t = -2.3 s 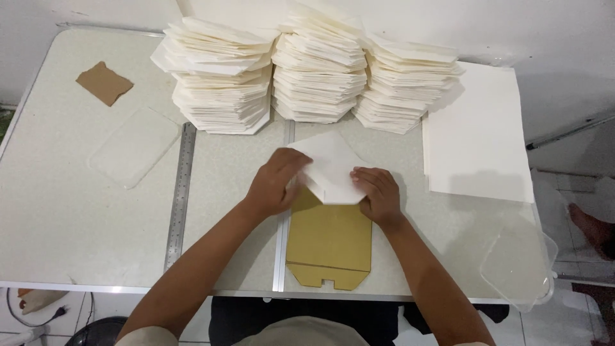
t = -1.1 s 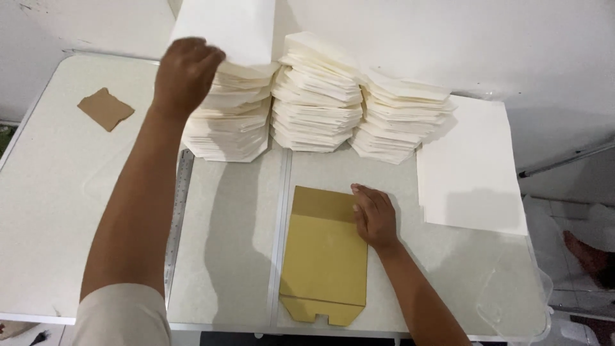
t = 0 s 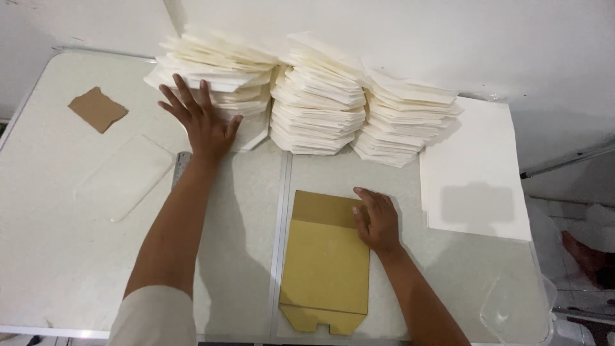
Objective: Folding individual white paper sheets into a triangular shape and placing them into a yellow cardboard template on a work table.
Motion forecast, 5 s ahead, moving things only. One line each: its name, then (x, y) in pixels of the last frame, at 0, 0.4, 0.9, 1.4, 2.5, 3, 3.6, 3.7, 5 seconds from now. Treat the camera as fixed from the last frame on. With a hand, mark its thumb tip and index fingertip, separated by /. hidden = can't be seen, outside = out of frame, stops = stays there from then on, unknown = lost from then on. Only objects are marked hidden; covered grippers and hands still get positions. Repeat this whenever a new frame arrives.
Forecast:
left hand: (244, 116)/(203, 78) (204, 104)/(150, 79) (177, 59)/(179, 50) (203, 75)/(163, 34) (266, 75)/(250, 78) (273, 77)/(263, 72) (244, 63)/(217, 60) (243, 65)/(216, 63) (333, 243)/(332, 200)
right hand: (356, 208)/(356, 190) (358, 206)/(357, 191) (356, 205)/(354, 193) (356, 205)/(353, 194) (357, 203)/(353, 195) (359, 203)/(353, 197) (365, 196)/(363, 185) (367, 192)/(367, 179) (429, 217)/(452, 210)

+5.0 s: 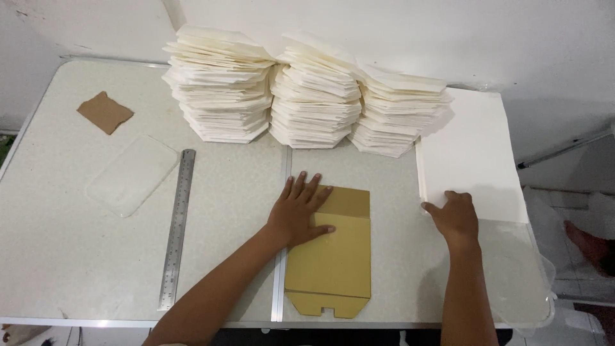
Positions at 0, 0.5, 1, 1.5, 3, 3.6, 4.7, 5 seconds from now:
yellow cardboard template: (330, 250) (330, 250) (330, 250) (330, 250) (488, 149) (340, 214) (333, 207) (333, 208)
white paper sheet: (471, 156) (470, 154) (388, 232) (301, 177) (321, 217) (320, 237) (319, 224) (320, 224)
left hand: (334, 229)/(331, 188) (332, 224)/(328, 184) (345, 257)/(342, 194) (244, 159)/(243, 158) (260, 189)/(255, 195) (264, 211)/(257, 195) (315, 267)/(298, 197) (315, 267)/(295, 193)
right hand: (427, 202)/(449, 195) (442, 198)/(447, 196) (382, 194)/(376, 192) (341, 206)/(340, 193) (582, 167)/(594, 156) (361, 169)/(359, 151) (345, 235)/(355, 205) (375, 231)/(380, 202)

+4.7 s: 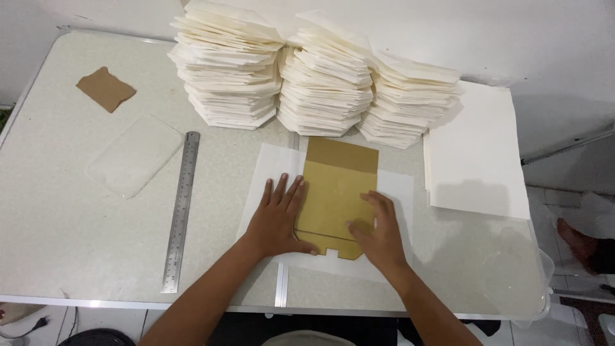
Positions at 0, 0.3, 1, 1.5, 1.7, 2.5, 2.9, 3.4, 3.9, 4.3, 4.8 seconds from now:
left hand: (320, 256)/(304, 186) (320, 256)/(302, 181) (321, 256)/(310, 192) (324, 263)/(315, 201) (324, 270)/(314, 206) (325, 266)/(313, 202) (325, 265)/(313, 201) (326, 265)/(313, 201) (298, 189)/(280, 152) (295, 195)/(277, 175) (292, 197)/(272, 181)
right hand: (351, 225)/(362, 195) (381, 222)/(387, 193) (393, 154)/(387, 152) (395, 146)/(389, 145) (396, 147)/(391, 145) (380, 163)/(376, 169) stops

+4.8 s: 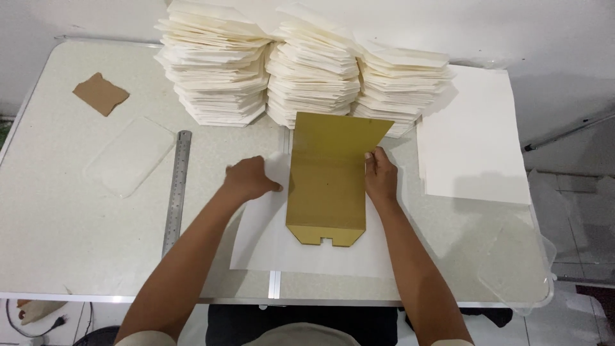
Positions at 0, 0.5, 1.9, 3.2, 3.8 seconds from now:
yellow cardboard template: (328, 181) (337, 180) (344, 180) stops
white paper sheet: (315, 214) (304, 228) (316, 239) (320, 241) (320, 234)
left hand: (281, 191)/(262, 176) (318, 196)/(311, 201) (328, 206)/(325, 203) (332, 205)/(329, 198) (328, 199)/(321, 161)
right hand: (372, 152)/(367, 162) (372, 152)/(367, 162) (360, 157)/(361, 156) (360, 156)/(361, 160) (373, 172)/(367, 147)

